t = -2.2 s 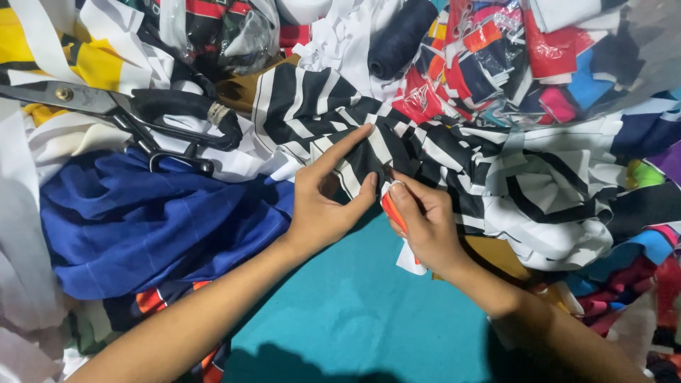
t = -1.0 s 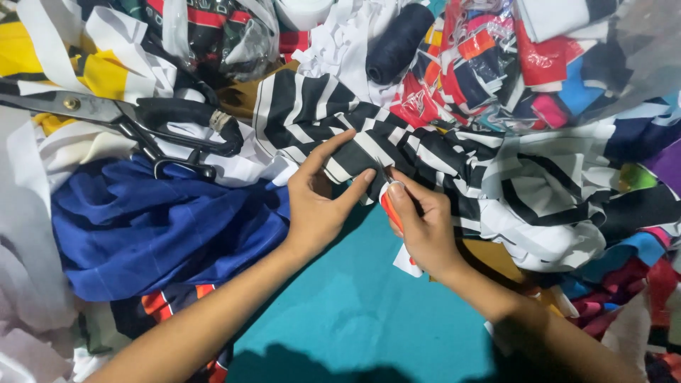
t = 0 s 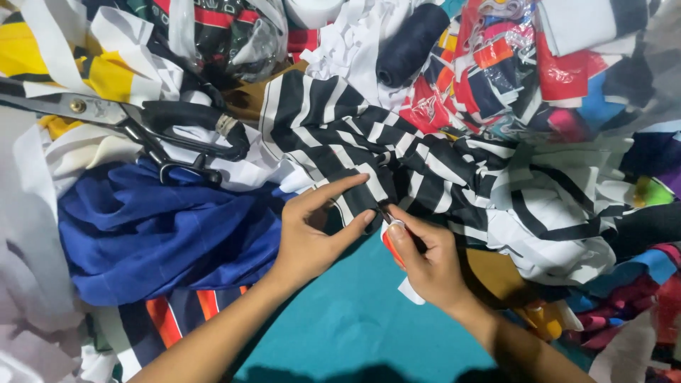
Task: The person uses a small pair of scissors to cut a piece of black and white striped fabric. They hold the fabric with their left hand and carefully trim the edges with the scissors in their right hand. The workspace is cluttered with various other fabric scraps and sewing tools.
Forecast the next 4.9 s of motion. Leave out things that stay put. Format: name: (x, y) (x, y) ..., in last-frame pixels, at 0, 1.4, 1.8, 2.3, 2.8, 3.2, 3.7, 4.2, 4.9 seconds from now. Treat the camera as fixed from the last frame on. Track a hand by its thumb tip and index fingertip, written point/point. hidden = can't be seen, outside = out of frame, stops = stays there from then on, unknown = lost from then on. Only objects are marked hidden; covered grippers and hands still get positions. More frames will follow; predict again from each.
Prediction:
small orange-handled scissors: (393, 243) (395, 255) (395, 255) (395, 253) (395, 255) (395, 256) (396, 257) (398, 258) (402, 261)
black and white striped fabric: (377, 154) (379, 157) (379, 158) (381, 157) (381, 158) (382, 160) (385, 161) stops
left hand: (376, 211)/(367, 172) (376, 222)/(358, 171) (383, 231)/(369, 182) (378, 231)/(365, 186) (380, 234)/(369, 190) (387, 236)/(376, 189) (393, 240)/(379, 189) (392, 245)/(381, 193) (393, 253)/(384, 199)
right hand: (398, 226)/(386, 208) (398, 238)/(385, 217) (401, 237)/(384, 218) (399, 239)/(389, 218) (400, 238)/(389, 219) (401, 239)/(388, 222) (402, 238)/(387, 227) (404, 238)/(386, 237) (407, 238)/(389, 246)

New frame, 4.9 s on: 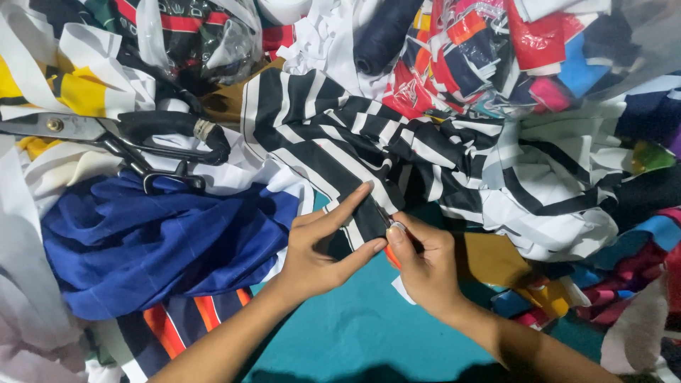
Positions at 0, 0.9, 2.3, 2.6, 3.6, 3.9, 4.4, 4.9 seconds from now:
small orange-handled scissors: (394, 250) (396, 252) (407, 243) (420, 218) (405, 241) (389, 261) (385, 267) (390, 260)
left hand: (380, 242)/(363, 188) (384, 246)/(369, 194) (356, 206)/(326, 144) (357, 201)/(348, 154) (353, 203)/(348, 163) (350, 205)/(342, 164) (366, 220)/(361, 184) (367, 218)/(355, 185)
right hand: (396, 226)/(380, 236) (400, 227)/(384, 241) (410, 226)/(384, 223) (390, 215)/(392, 200) (407, 223)/(386, 226) (385, 235)/(382, 275) (387, 240)/(365, 254) (395, 235)/(379, 265)

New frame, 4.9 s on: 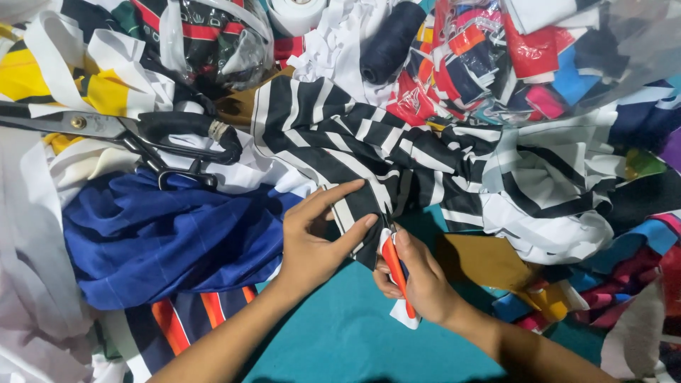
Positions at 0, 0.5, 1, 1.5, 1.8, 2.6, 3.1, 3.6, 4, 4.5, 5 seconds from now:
left hand: (372, 216)/(361, 184) (377, 222)/(362, 182) (377, 224)/(362, 184) (379, 225)/(361, 184) (379, 228)/(361, 185) (383, 233)/(366, 190) (383, 232)/(367, 188) (383, 233)/(368, 191) (384, 233)/(369, 190) (384, 235)/(371, 191) (386, 238)/(374, 192)
right hand: (399, 234)/(383, 264) (398, 237)/(389, 275) (395, 235)/(383, 265) (396, 237)/(368, 252) (393, 239)/(372, 262) (396, 239)/(370, 256) (396, 235)/(381, 268) stops

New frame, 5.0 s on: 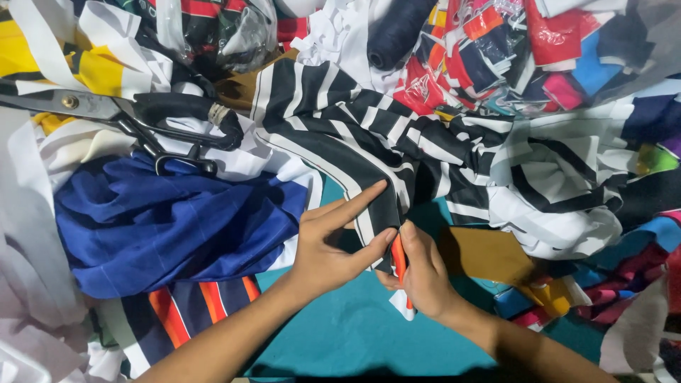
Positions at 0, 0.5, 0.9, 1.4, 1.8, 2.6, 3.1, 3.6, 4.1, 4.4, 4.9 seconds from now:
left hand: (391, 231)/(380, 183) (391, 231)/(380, 183) (392, 233)/(381, 184) (393, 234)/(382, 185) (394, 238)/(383, 187) (395, 240)/(381, 185) (396, 241)/(381, 185) (396, 242)/(384, 187) (398, 246)/(385, 190) stops

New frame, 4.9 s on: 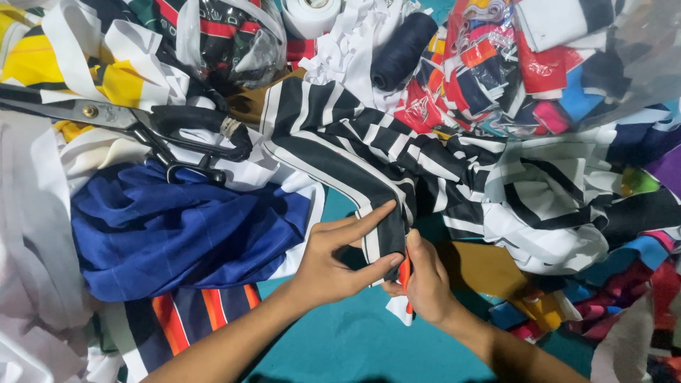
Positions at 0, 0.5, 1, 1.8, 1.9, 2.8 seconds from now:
small orange-handled scissors: (405, 267) (406, 265) (407, 266) (406, 266) (406, 266) (394, 254)
left hand: (398, 257)/(388, 201) (395, 250)/(385, 196) (396, 253)/(386, 198) (396, 252)/(385, 195) (396, 252)/(385, 195) (368, 207)/(359, 180)

